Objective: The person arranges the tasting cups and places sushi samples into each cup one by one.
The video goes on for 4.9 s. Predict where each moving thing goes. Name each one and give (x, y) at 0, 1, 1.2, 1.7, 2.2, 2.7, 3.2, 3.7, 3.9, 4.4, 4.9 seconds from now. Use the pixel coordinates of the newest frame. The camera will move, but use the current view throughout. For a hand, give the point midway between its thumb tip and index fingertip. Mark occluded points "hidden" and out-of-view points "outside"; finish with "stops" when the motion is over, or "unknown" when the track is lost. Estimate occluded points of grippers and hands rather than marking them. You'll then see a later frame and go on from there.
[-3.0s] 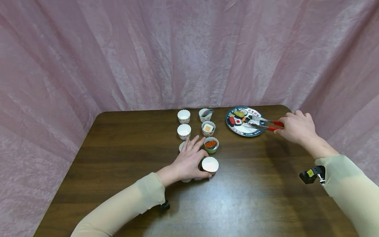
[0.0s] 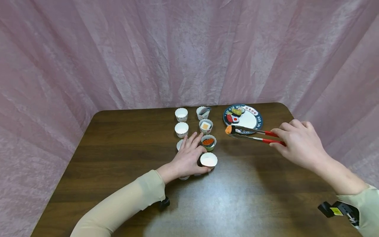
metal tongs with red handles: (259, 135) (238, 158) (237, 158) (238, 158) (241, 156) (248, 149) (257, 138) (261, 133) (263, 131) (264, 127) (261, 119)
orange salmon sushi with seaweed band: (231, 130) (212, 158) (211, 159) (210, 161) stops
left hand: (206, 162) (206, 162) (207, 162) (207, 163) (207, 163) (206, 160) (197, 150) (186, 144) (179, 139) unknown
right hand: (268, 140) (251, 158) (249, 158) (250, 158) (254, 157) (258, 153) (267, 143) (271, 139) (273, 137) (272, 132) (270, 123)

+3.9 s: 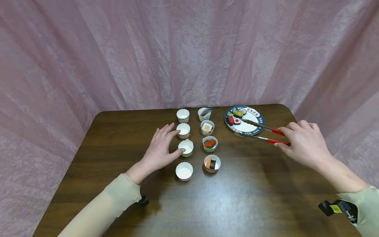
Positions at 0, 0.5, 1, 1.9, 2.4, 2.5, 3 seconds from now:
metal tongs with red handles: (265, 133) (266, 129) (262, 120) (255, 115) (254, 114) stops
right hand: (275, 139) (274, 134) (272, 124) (264, 118) (263, 117) stops

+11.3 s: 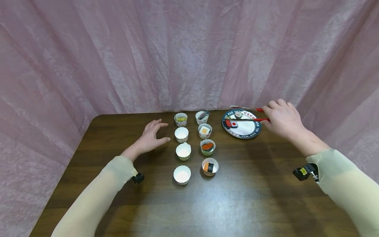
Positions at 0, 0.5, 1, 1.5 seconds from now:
left hand: (167, 132) (167, 137) (172, 137) (177, 136)

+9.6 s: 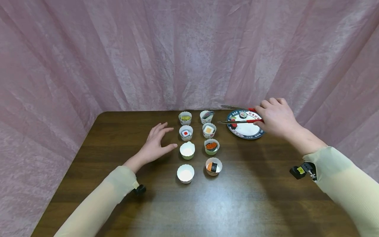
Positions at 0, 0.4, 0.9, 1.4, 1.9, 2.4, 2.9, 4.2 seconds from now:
metal tongs with red handles: (244, 115) (248, 117) (254, 121) (254, 126) stops
left hand: (173, 136) (176, 144) (179, 150) (183, 151) (184, 152) stops
right hand: (253, 116) (257, 119) (265, 124) (264, 131) stops

